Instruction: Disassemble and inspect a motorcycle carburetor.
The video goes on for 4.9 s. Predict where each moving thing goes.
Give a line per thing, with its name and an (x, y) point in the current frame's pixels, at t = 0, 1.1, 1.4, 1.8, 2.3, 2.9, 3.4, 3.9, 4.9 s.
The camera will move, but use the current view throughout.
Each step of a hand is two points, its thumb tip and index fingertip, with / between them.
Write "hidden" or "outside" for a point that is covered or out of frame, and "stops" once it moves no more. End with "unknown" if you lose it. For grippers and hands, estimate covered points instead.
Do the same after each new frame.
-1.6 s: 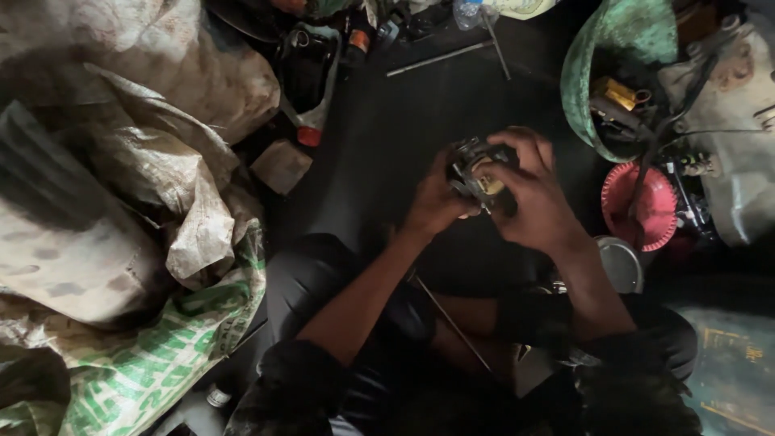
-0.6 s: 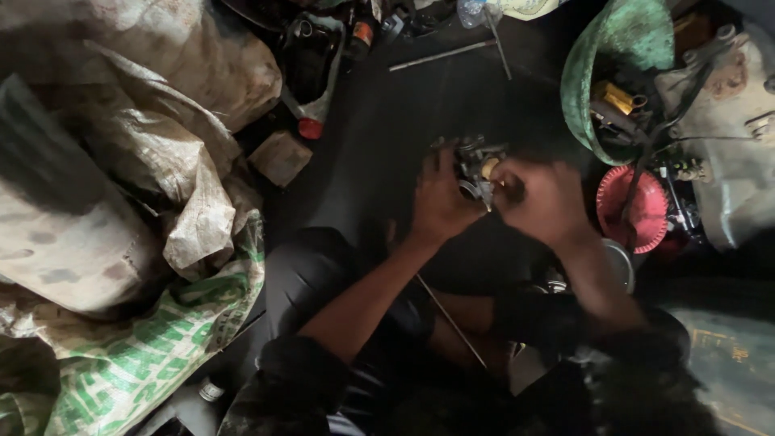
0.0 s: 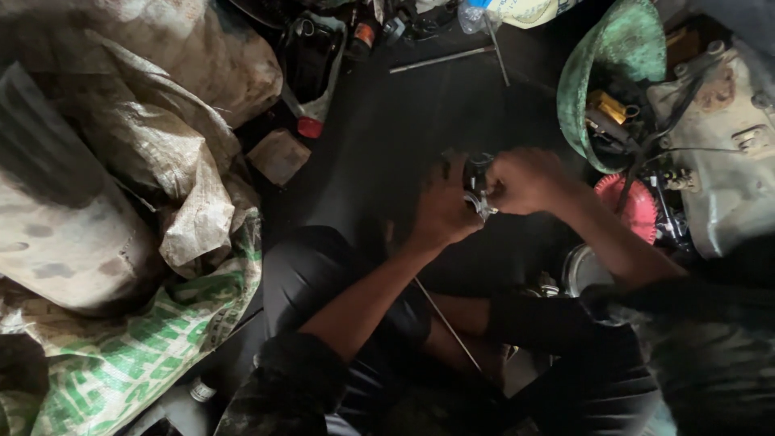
grey metal carburetor body: (480, 184) (498, 199) (499, 198) (504, 208) (503, 207) (504, 205) (508, 200) (509, 200) (504, 181)
yellow plastic carburetor float: hidden (509, 203) (513, 202) (520, 200) (517, 197) (520, 194) (520, 194) (523, 194) (524, 185)
left hand: (483, 221)/(466, 158) (487, 232)/(489, 171) (489, 231)/(493, 174) (493, 230)/(492, 189) (491, 224)/(497, 193) (498, 226)/(496, 181) (501, 226)/(496, 181) (504, 226)/(500, 182) (505, 222)/(479, 149)
right hand: (494, 203)/(496, 194) (519, 224)/(509, 179) (520, 225)/(512, 180) (523, 224)/(518, 177) (515, 208)/(515, 175) (512, 208)/(520, 171) (510, 209)/(528, 170) (513, 208)/(533, 172) (525, 212)/(544, 206)

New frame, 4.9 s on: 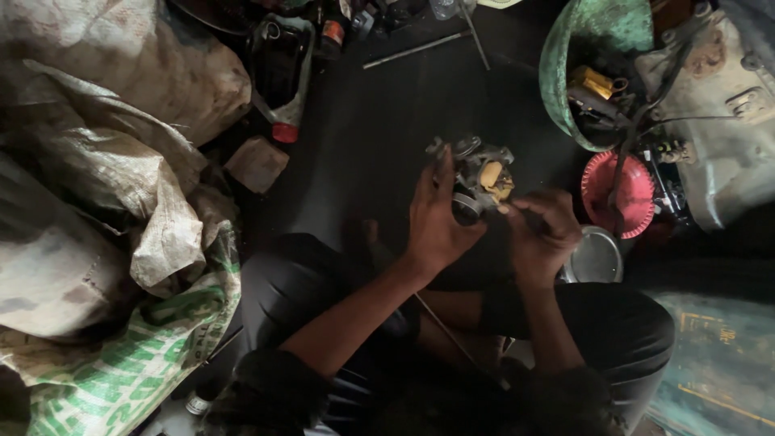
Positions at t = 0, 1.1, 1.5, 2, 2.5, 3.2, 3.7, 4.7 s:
grey metal carburetor body: (475, 177) (534, 179) (477, 212) (488, 200) (473, 222) (463, 225) (485, 214) (507, 199)
yellow plastic carburetor float: (495, 179) (525, 169) (464, 201) (477, 187) (458, 208) (442, 213) (465, 198) (492, 173)
left hand: (480, 219)/(445, 146) (445, 165)/(453, 152) (412, 151)/(463, 143) (418, 148)/(471, 148) (394, 142)/(452, 135) (384, 145)/(441, 138) (383, 141)/(437, 131) (464, 191)/(456, 187)
right hand: (499, 207)/(516, 201) (498, 208)/(565, 160) (454, 244)/(497, 186) (485, 234)/(509, 181) (472, 248)/(482, 197) (465, 238)/(481, 190) (476, 243)/(501, 178) (498, 210)/(511, 177)

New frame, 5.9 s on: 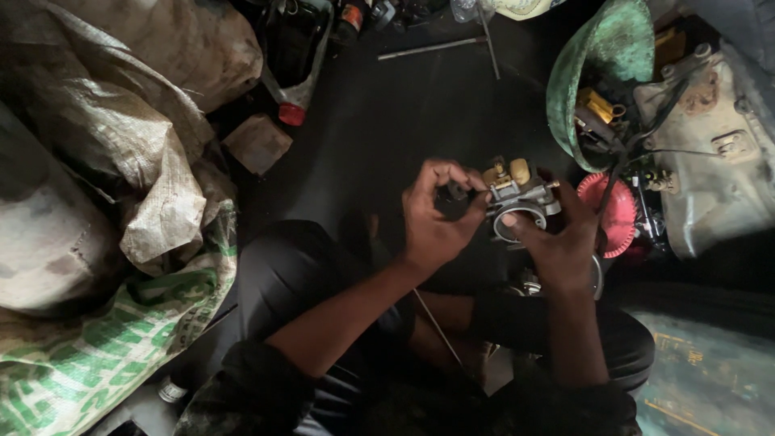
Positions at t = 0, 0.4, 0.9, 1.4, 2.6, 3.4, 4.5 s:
left hand: (488, 194)/(466, 179) (482, 192)/(456, 173) (480, 194)/(451, 175) (484, 189)/(452, 178) (479, 193)/(449, 181) stops

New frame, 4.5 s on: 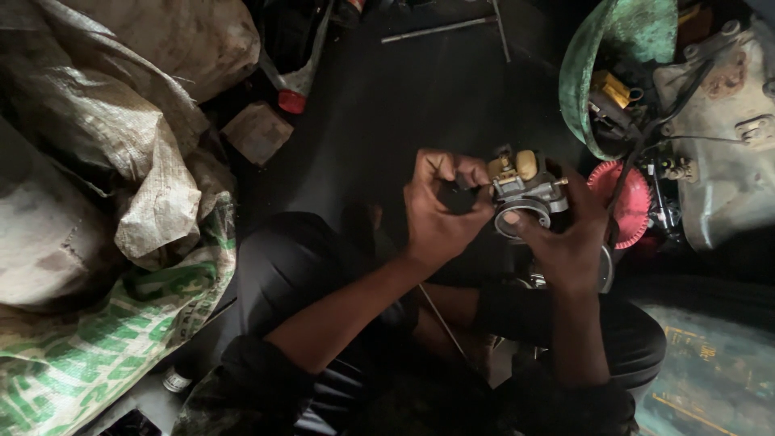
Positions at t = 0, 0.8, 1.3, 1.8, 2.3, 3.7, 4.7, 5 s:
grey metal carburetor body: (526, 195) (536, 190) (529, 200) (525, 203) (526, 202) (564, 219) (574, 222) (570, 223)
yellow plastic carburetor float: (512, 167) (526, 168) (516, 177) (513, 178) (513, 174) (562, 198) (569, 200) (568, 198)
thin metal float pin: hidden hidden hidden hidden hidden (470, 187) (438, 153) (481, 156)
left hand: (489, 191)/(456, 176) (501, 191)/(497, 185) (493, 203)/(488, 196) (491, 203)/(482, 198) (489, 204)/(482, 200) (460, 189)/(461, 185) (428, 167)/(433, 159) (474, 179)/(475, 172)
right hand: (505, 212)/(543, 161) (512, 218)/(572, 157) (510, 226)/(547, 167) (501, 227)/(538, 170) (509, 225)/(549, 169) (551, 236)/(592, 198) (560, 233)/(591, 199) (558, 238)/(588, 199)

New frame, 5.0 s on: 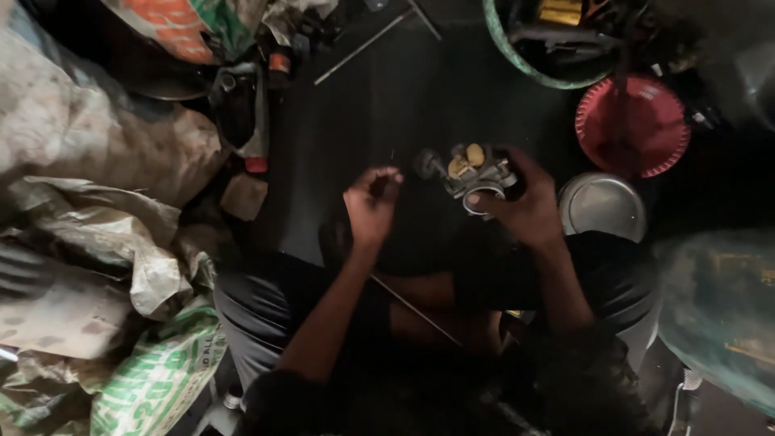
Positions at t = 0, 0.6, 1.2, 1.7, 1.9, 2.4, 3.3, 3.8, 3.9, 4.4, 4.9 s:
grey metal carburetor body: (480, 180) (481, 205) (481, 209) (482, 217) (478, 220) (484, 222) (511, 220) (524, 210) (524, 200) (505, 201) (516, 267)
yellow plastic carburetor float: (466, 160) (462, 198) (460, 204) (468, 213) (472, 219) (479, 220) (419, 155) (415, 164) (413, 163) (435, 169) (435, 169)
left hand: (395, 177)/(395, 170) (448, 222)/(484, 174) (445, 214)/(469, 186) (451, 236)/(483, 192) (454, 241)/(486, 197) (457, 246)/(494, 197) (405, 175)/(421, 136) (404, 180)/(410, 153) (404, 176)/(415, 151) (411, 173)/(406, 137) (532, 291)/(526, 227)
right hand: (470, 199)/(491, 151) (480, 234)/(485, 162) (479, 243)/(475, 173) (485, 246)/(473, 178) (486, 248)/(469, 183) (496, 251)/(464, 180) (537, 263)/(508, 177) (551, 239)/(527, 165) (553, 240)/(533, 162) (525, 238)/(503, 165) (540, 261)/(481, 205)

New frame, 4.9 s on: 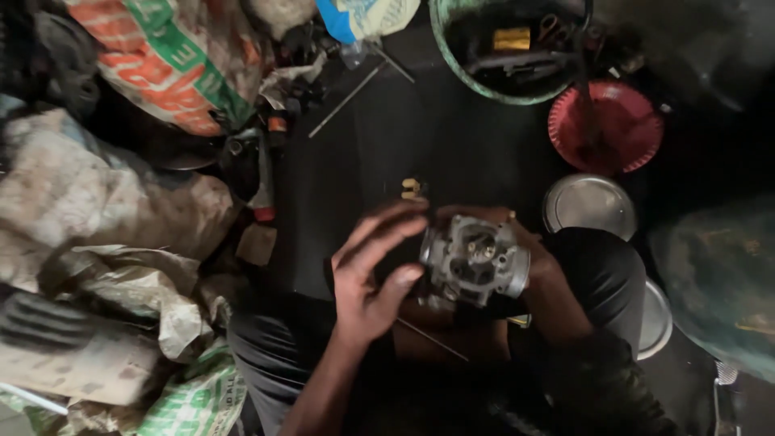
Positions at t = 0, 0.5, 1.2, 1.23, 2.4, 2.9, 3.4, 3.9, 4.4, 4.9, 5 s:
grey metal carburetor body: (475, 260) (522, 301) (544, 290) (543, 288) (487, 259) (466, 257) (418, 226) (381, 213) (360, 215) (377, 207) (381, 210)
long screwdriver: (429, 338) (429, 338) (429, 338) (429, 338) (429, 338) (429, 338) (429, 338) (429, 338) (470, 284) (505, 281) (511, 226)
left hand: (426, 265)/(420, 218) (550, 331)/(559, 309) (535, 285)/(549, 248) (531, 285)/(542, 245) (491, 282)/(452, 207) (447, 262)/(428, 206) (386, 226)/(393, 202) (328, 222)/(369, 194) (308, 222)/(357, 185) (325, 219)/(366, 189) (326, 219)/(372, 187)
right hand: (486, 251)/(441, 213) (551, 307)/(479, 255) (575, 293)/(486, 228) (573, 291)/(484, 227) (532, 274)/(477, 227) (512, 261)/(477, 231) (414, 252)/(428, 198) (475, 332)/(474, 307) (500, 337)/(498, 318) (514, 338)/(515, 313) (493, 320)/(499, 301)

